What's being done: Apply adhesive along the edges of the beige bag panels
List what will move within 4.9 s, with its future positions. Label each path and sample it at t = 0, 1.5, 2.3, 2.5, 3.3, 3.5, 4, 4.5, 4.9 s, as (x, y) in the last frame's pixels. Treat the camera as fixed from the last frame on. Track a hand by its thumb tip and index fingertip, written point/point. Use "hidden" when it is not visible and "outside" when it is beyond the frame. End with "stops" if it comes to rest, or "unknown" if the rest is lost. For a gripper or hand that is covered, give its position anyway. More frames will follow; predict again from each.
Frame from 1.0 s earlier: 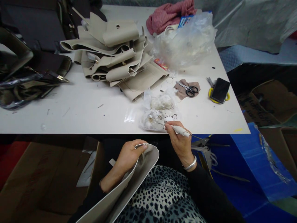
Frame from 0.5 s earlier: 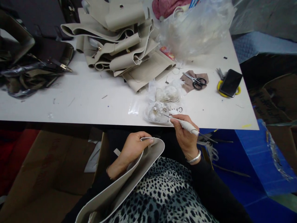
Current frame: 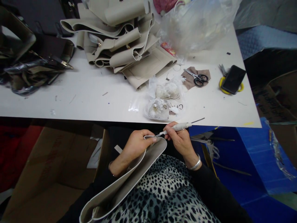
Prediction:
white adhesive applicator tool: (179, 127) (180, 119) (173, 122) (170, 122) (174, 126) (179, 131) (186, 154) (196, 164) (188, 166)
beige leather bag body: (124, 181) (122, 178) (118, 182) (118, 183) (120, 184) (120, 185) (123, 192) (137, 183) (82, 218)
left hand: (156, 139)/(156, 139) (148, 137)/(146, 138) (149, 141)/(148, 140) (149, 141)/(148, 140) (149, 140)/(148, 141) (149, 141)/(148, 141) (152, 146)/(150, 145) (154, 148)/(153, 146) (51, 159)/(49, 154)
right hand: (166, 127)/(164, 131) (169, 114)/(168, 116) (159, 126)/(159, 131) (157, 127)/(158, 132) (160, 127)/(159, 132) (166, 129)/(163, 130) (172, 143)/(171, 139) (179, 150)/(178, 147) (170, 155)/(167, 149)

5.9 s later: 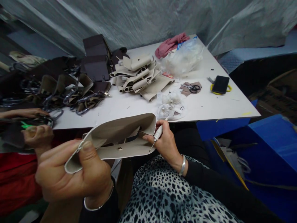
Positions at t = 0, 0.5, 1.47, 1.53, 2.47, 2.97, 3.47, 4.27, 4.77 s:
white adhesive applicator tool: (158, 133) (165, 136) (157, 138) (156, 140) (186, 119) (186, 113) (180, 115) (184, 111) (182, 113)
beige leather bag body: (118, 138) (120, 135) (104, 191) (113, 192) (150, 157) (159, 148) (157, 147) (156, 150) (157, 151)
right hand: (144, 136)/(156, 125) (150, 135)/(157, 132) (137, 144)/(146, 139) (137, 147)/(145, 141) (174, 113)/(172, 109) (175, 109)/(176, 112) (172, 111)/(172, 113) (175, 109)/(174, 116) (171, 114)/(171, 120)

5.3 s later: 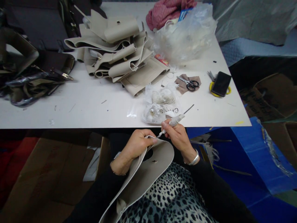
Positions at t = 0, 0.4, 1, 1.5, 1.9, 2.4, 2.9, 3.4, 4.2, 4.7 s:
white adhesive applicator tool: (174, 121) (181, 123) (176, 123) (174, 121) (173, 122) (174, 153) (200, 153) (189, 162) (166, 158) (169, 162)
beige leather bag body: (142, 177) (137, 172) (134, 175) (134, 178) (134, 178) (135, 182) (136, 190) (142, 201) (138, 205) (139, 211)
left hand: (158, 141)/(156, 142) (150, 132)/(146, 133) (149, 135)/(146, 135) (152, 137)/(149, 137) (153, 136)/(150, 135) (155, 138)/(152, 138) (158, 143)/(153, 142) (161, 147)/(156, 146) (163, 152)/(157, 149) (167, 154)/(159, 152)
right hand: (163, 123)/(163, 131) (170, 117)/(168, 119) (165, 118)/(164, 120) (160, 123)/(160, 130) (159, 124)/(159, 130) (156, 150)/(158, 149) (184, 144)/(176, 133) (175, 151)/(173, 145) (151, 161)/(161, 150) (157, 160)/(163, 155)

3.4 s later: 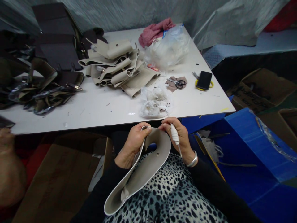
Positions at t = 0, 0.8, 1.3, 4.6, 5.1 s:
white adhesive applicator tool: (174, 134) (158, 135) (160, 137) outside (79, 151)
beige leather bag body: (140, 167) (139, 172) (139, 173) hidden hidden
beige leather bag body: (115, 48) (115, 48) (115, 48) outside (4, 186)
left hand: (154, 129)/(150, 130) (155, 132)/(152, 132) (159, 132)/(153, 134) (97, 112)/(99, 113) unknown
right hand: (163, 126)/(162, 124) (147, 139)/(153, 129) (151, 137)/(155, 132) outside (64, 143)/(69, 150)

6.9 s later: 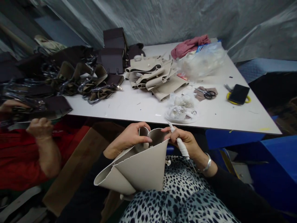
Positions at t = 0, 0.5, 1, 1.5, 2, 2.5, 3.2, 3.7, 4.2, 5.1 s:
white adhesive applicator tool: (181, 145) (159, 145) (158, 137) (170, 137) (193, 133) (200, 117) (194, 117) (198, 115) (196, 116) (199, 116)
beige leather bag body: (137, 162) (122, 178) (146, 177) (149, 171) (164, 154) (166, 147) (166, 145) (165, 148) (166, 149) (165, 144)
left hand: (152, 141)/(150, 133) (131, 145)/(128, 140) (149, 142)/(144, 141) (159, 143)/(155, 138) (172, 130)/(170, 132) (177, 126)/(174, 129) (176, 126)/(173, 129) (177, 129)/(175, 131) (178, 130)/(177, 132) (171, 121)/(168, 123)
right hand: (169, 140)/(176, 146) (147, 141)/(154, 146) (145, 147)/(152, 134) (154, 137)/(161, 133) (183, 125)/(177, 120) (190, 114)/(189, 115) (186, 113)/(184, 114) (188, 114)/(185, 120) (185, 117)/(183, 125) (190, 112)/(188, 114)

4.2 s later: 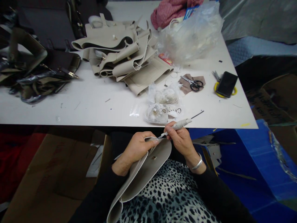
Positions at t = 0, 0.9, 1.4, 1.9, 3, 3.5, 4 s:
white adhesive applicator tool: (180, 125) (184, 123) (179, 124) (176, 120) (169, 123) (171, 162) (181, 168)
beige leather bag body: (143, 173) (140, 168) (139, 168) (138, 170) (138, 169) (136, 177) (130, 185)
left hand: (159, 142)/(157, 144) (149, 133)/(145, 133) (146, 133)/(142, 134) (147, 137)/(143, 138) (147, 137)/(144, 137) (146, 141)/(144, 139) (135, 143)/(133, 140)
right hand: (166, 127)/(165, 135) (173, 118)/(171, 118) (168, 119)/(166, 120) (164, 121)/(160, 128) (155, 126)/(154, 131) (152, 153)/(149, 150) (169, 148)/(165, 143)

